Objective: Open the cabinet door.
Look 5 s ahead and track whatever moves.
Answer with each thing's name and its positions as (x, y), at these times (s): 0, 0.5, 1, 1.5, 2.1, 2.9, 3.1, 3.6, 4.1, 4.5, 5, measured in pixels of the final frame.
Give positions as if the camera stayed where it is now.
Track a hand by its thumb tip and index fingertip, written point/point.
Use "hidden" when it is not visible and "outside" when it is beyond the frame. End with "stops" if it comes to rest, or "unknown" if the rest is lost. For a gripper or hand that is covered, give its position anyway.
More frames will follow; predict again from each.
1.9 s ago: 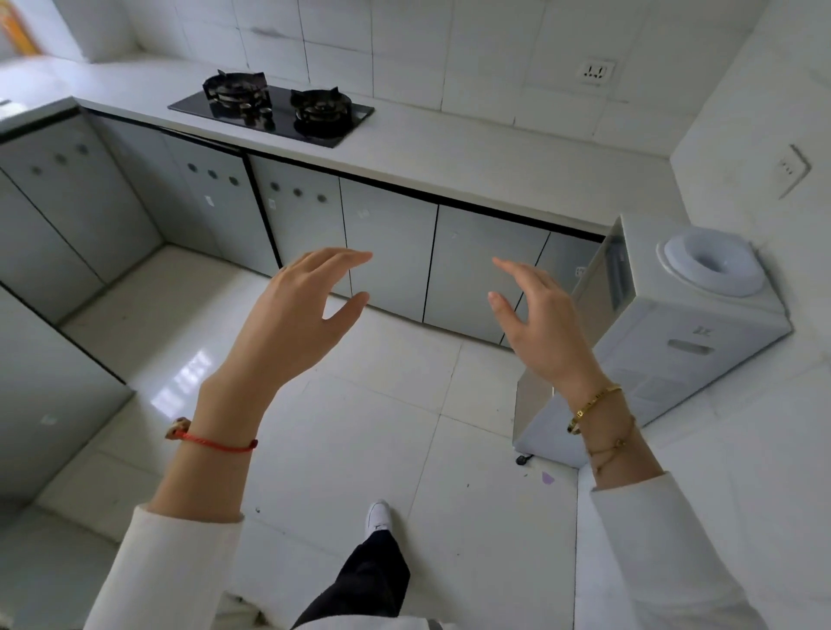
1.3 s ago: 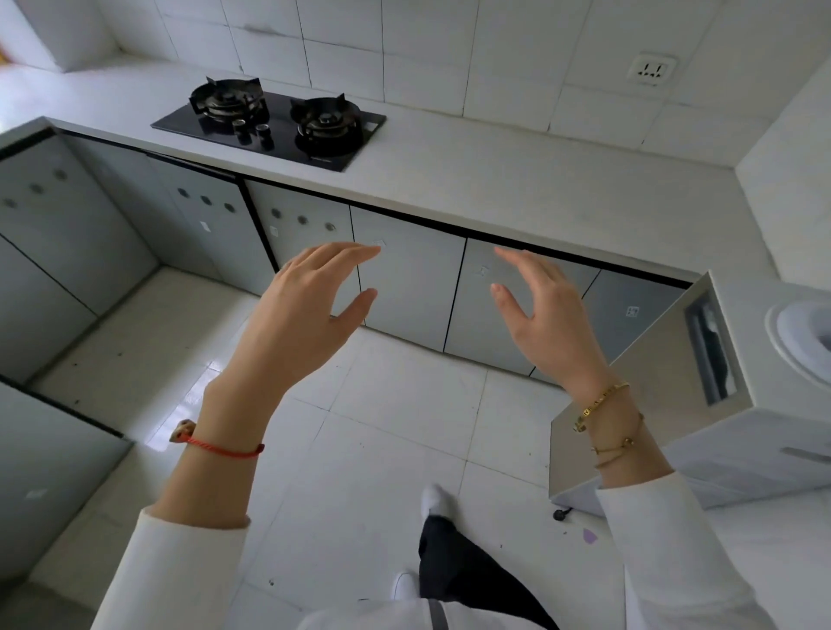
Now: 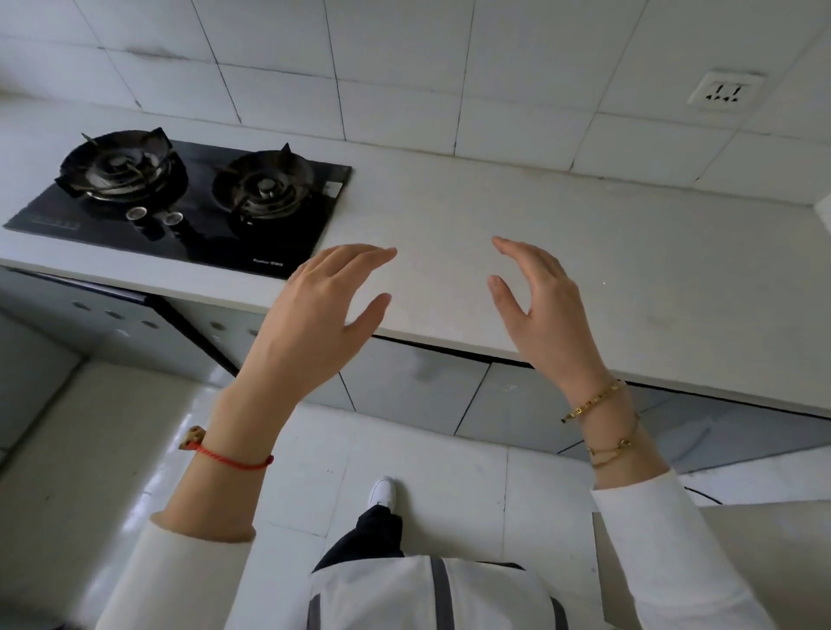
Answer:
grey cabinet door with black trim: (522, 409) (522, 409) (522, 409) (522, 409) (522, 409) (531, 410) (528, 411) (519, 421) (519, 452) (528, 473) (563, 500)
left hand: (384, 294)/(388, 250) (382, 247)/(398, 213) (433, 279)/(451, 246) (453, 339)/(471, 316) (447, 397)/(457, 383) (461, 402)/(471, 385) (459, 400)/(468, 384) (461, 403)/(471, 382) (483, 452)/(494, 437) (501, 490)/(507, 479) (542, 548)/(560, 531)
right hand: (495, 276)/(497, 242) (491, 263)/(502, 234) (544, 308)/(556, 283) (542, 362)/(549, 344) (494, 396)/(501, 387) (497, 370)/(493, 368) (494, 366)/(488, 369) (493, 368)/(490, 374) (500, 422)/(502, 441) (521, 465)/(522, 483) (570, 539)/(585, 524)

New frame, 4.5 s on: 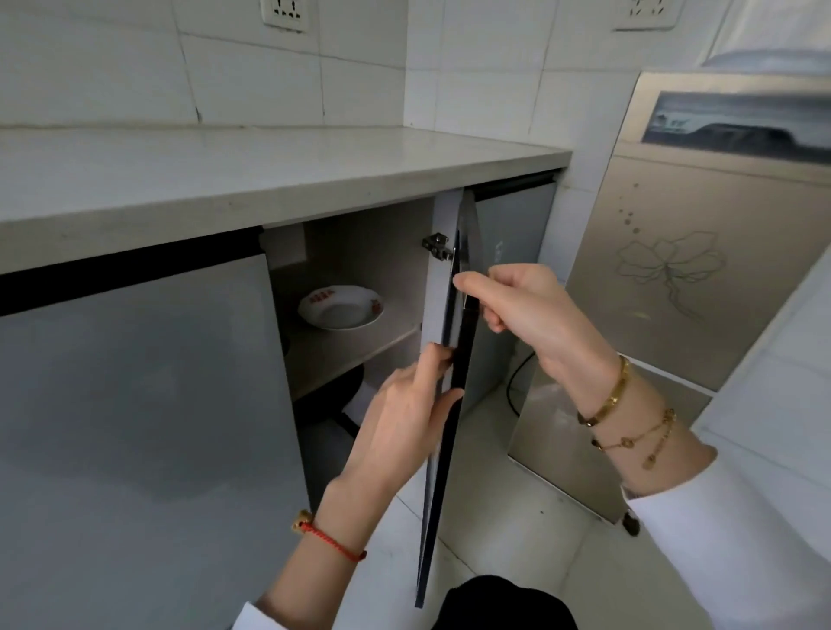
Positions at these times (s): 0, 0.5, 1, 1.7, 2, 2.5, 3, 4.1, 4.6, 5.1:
grey cabinet door with black trim: (452, 383) (498, 366) (519, 367) (525, 352) (525, 352) (541, 368) (501, 351) stops
grey cabinet door with black trim: (149, 442) (149, 442) (149, 442) (149, 442) (149, 442) (149, 442) (149, 442) (114, 428) (180, 494) outside
left hand: (461, 388)/(453, 357) (571, 393)/(562, 341) (647, 381)/(651, 319) (660, 354)/(671, 299) (655, 352)/(674, 298) (585, 329)/(593, 282) (395, 325)/(390, 273) (259, 286)/(229, 242) (312, 343)/(270, 290) (332, 465)/(284, 392)
right hand: (454, 275)/(479, 306) (596, 286)/(581, 257) (699, 274)/(670, 247) (700, 272)/(689, 229) (698, 271)/(689, 229) (651, 259)/(646, 228) (432, 281)/(420, 255) (269, 270)/(258, 255) (309, 321)/(299, 299) (315, 442)/(308, 406)

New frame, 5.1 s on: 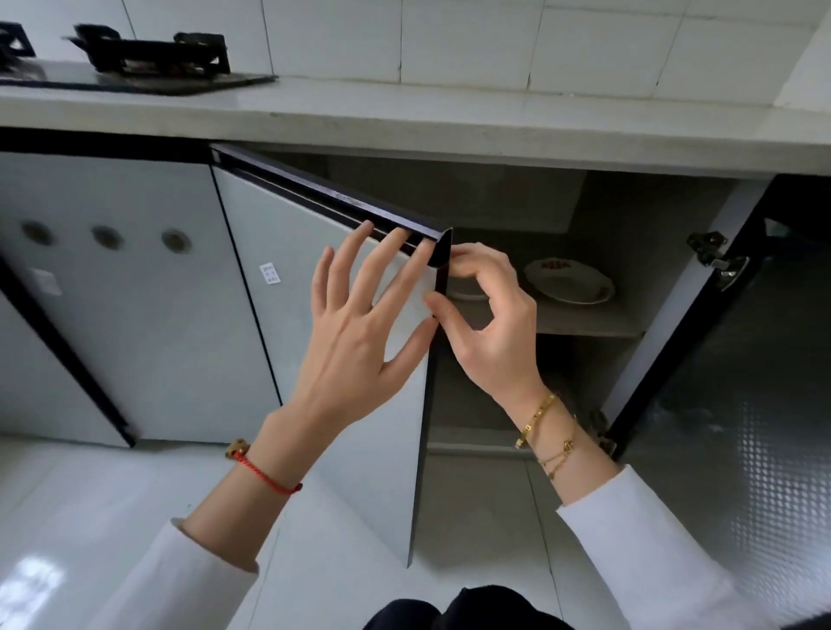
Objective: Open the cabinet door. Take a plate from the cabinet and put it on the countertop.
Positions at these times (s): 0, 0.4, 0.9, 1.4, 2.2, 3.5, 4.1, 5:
grey cabinet door with black trim: (331, 351) (298, 368) (247, 379) (204, 377) (212, 377) (110, 375) stops
left hand: (431, 310)/(424, 241) (330, 365)/(283, 275) (131, 400)/(32, 309) outside (7, 495)/outside (319, 314)/(312, 282) (327, 274)/(328, 275) (334, 284)/(331, 278)
right hand: (429, 289)/(440, 270) (294, 349)/(314, 312) (123, 395)/(125, 310) outside outside (428, 305)/(429, 284) (405, 254)/(404, 263) (394, 276)/(391, 276)

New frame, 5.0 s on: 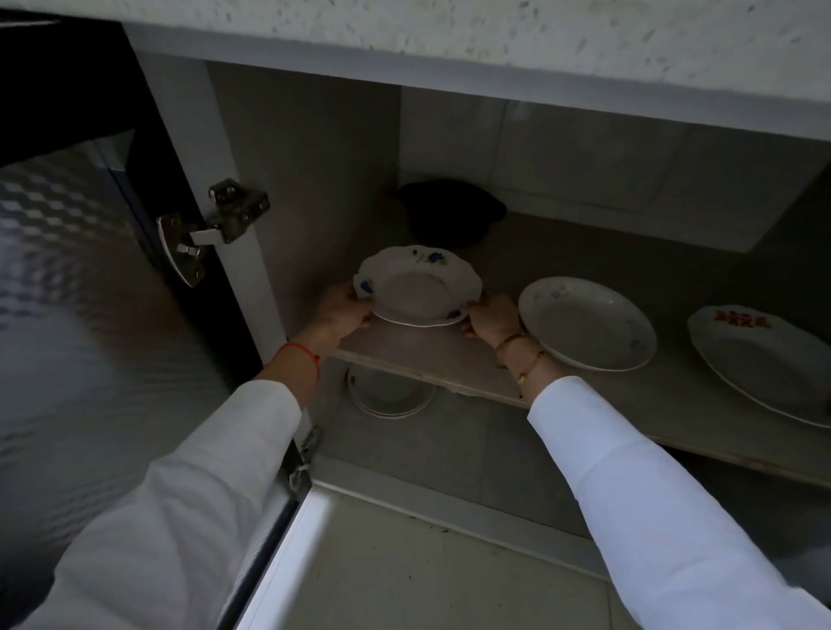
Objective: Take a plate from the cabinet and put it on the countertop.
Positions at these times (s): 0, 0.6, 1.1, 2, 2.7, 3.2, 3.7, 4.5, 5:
scalloped plate with blue flowers: (417, 286) (419, 288) (419, 350) (442, 538) hidden hidden hidden outside outside
left hand: (376, 304)/(374, 291) (376, 302)/(371, 278) (362, 369)/(356, 329) (344, 583)/(334, 502) unknown
right hand: (468, 303)/(464, 299) (476, 311)/(468, 303) (491, 376)/(491, 358) (548, 605)/(559, 554) unknown

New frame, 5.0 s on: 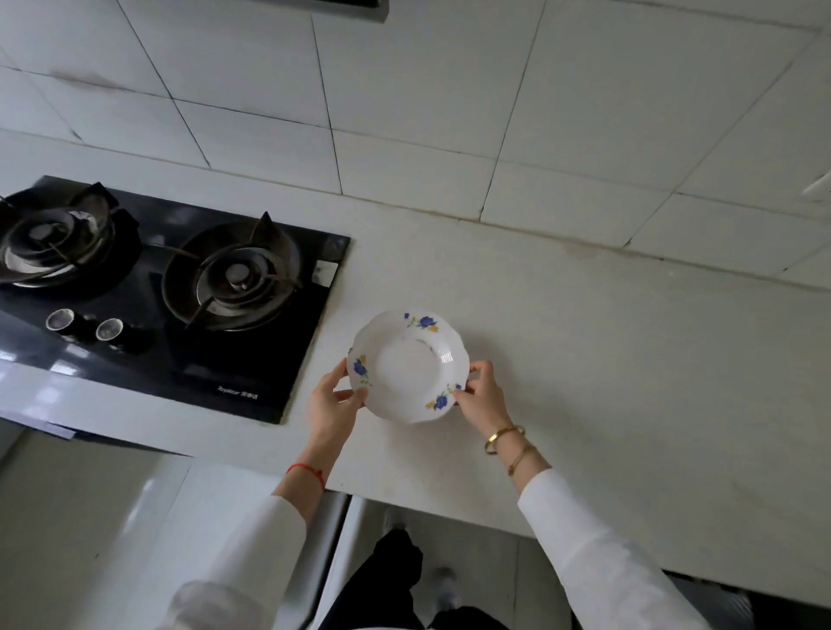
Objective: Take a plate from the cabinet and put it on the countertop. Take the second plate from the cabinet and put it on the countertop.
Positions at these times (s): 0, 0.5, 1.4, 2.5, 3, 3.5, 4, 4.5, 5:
left hand: (366, 391)/(352, 356) (363, 397)/(348, 365) (361, 380)/(351, 352) outside outside (443, 612)/(444, 577) (452, 510)/(454, 487) (454, 466)/(455, 446) (465, 433)/(459, 426)
right hand: (453, 391)/(467, 374) (449, 399)/(460, 383) (477, 393)/(490, 372) outside outside (574, 619)/(580, 590) (534, 520)/(542, 504) (524, 479)/(530, 463) (530, 447)/(534, 441)

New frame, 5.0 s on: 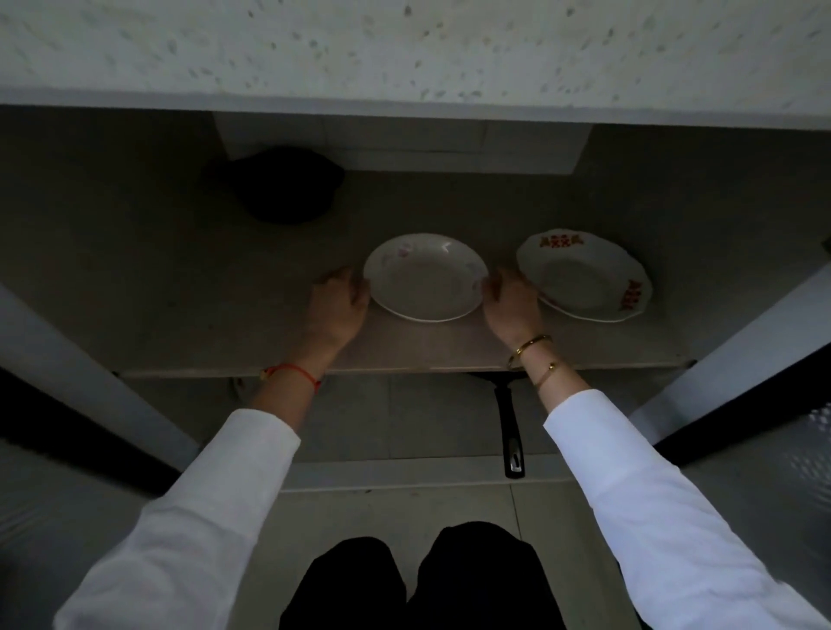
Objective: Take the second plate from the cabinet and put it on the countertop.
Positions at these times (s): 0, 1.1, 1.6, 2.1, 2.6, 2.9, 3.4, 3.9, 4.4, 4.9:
round plate with pale pink flowers: (426, 277) (424, 293) (403, 323) (399, 340) hidden hidden hidden hidden hidden hidden
left hand: (363, 281)/(354, 284) (367, 298)/(366, 293) (347, 314)/(352, 301) (340, 345)/(346, 322) (209, 551)/(239, 480) unknown
right hand: (486, 277)/(491, 279) (486, 298)/(478, 304) (485, 323)/(472, 316) (489, 347)/(479, 337) (547, 460)/(538, 467) unknown

